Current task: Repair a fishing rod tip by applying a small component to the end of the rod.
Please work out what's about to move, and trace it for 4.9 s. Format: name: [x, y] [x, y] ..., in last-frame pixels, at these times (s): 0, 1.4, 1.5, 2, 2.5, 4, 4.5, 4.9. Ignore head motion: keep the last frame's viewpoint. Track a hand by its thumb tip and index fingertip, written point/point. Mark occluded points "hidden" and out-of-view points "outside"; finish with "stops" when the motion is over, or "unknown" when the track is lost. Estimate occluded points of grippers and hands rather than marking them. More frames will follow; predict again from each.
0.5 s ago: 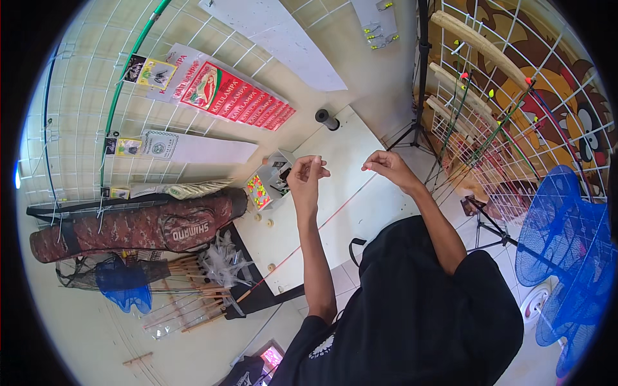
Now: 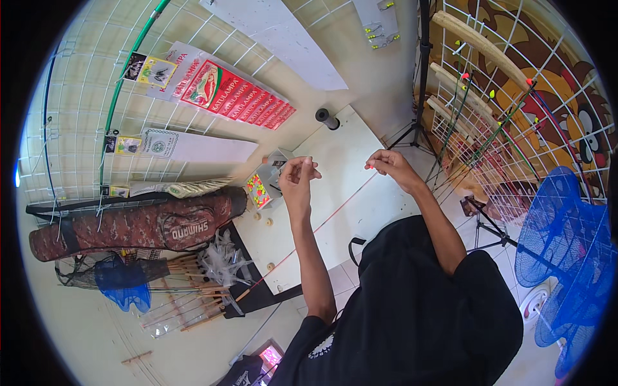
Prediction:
thin clear fishing line with small bead: [367, 166] [351, 183] [351, 188] [401, 166] [417, 161] [415, 150] [401, 139] [393, 138]
left hand: [308, 159]/[310, 161] [348, 183]/[348, 184] [349, 184]/[349, 186] [352, 190]/[349, 187] [363, 193]/[360, 191] [319, 210]/[319, 207] [291, 212]/[298, 219] [280, 217]/[285, 219]
right hand: [371, 163]/[368, 165] [357, 189]/[349, 175] [353, 194]/[349, 188] [405, 169]/[400, 162] [412, 164]/[415, 161] [421, 141]/[424, 142] [426, 117]/[426, 117] [426, 113]/[425, 113]

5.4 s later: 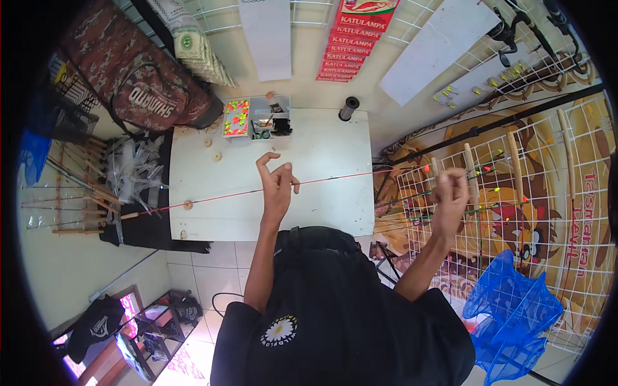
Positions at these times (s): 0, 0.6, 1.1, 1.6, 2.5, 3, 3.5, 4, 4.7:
thin clear fishing line with small bead: [439, 178] [345, 188] [342, 188] [344, 187] [341, 185] [332, 185] stops
left hand: [288, 164]/[278, 156] [255, 164]/[249, 156] [243, 174]/[239, 173] [335, 183]/[333, 170] [320, 186]/[315, 187] [321, 191]/[314, 191] [323, 193]/[317, 194] stops
right hand: [444, 176]/[445, 177] [349, 190]/[353, 186] unknown

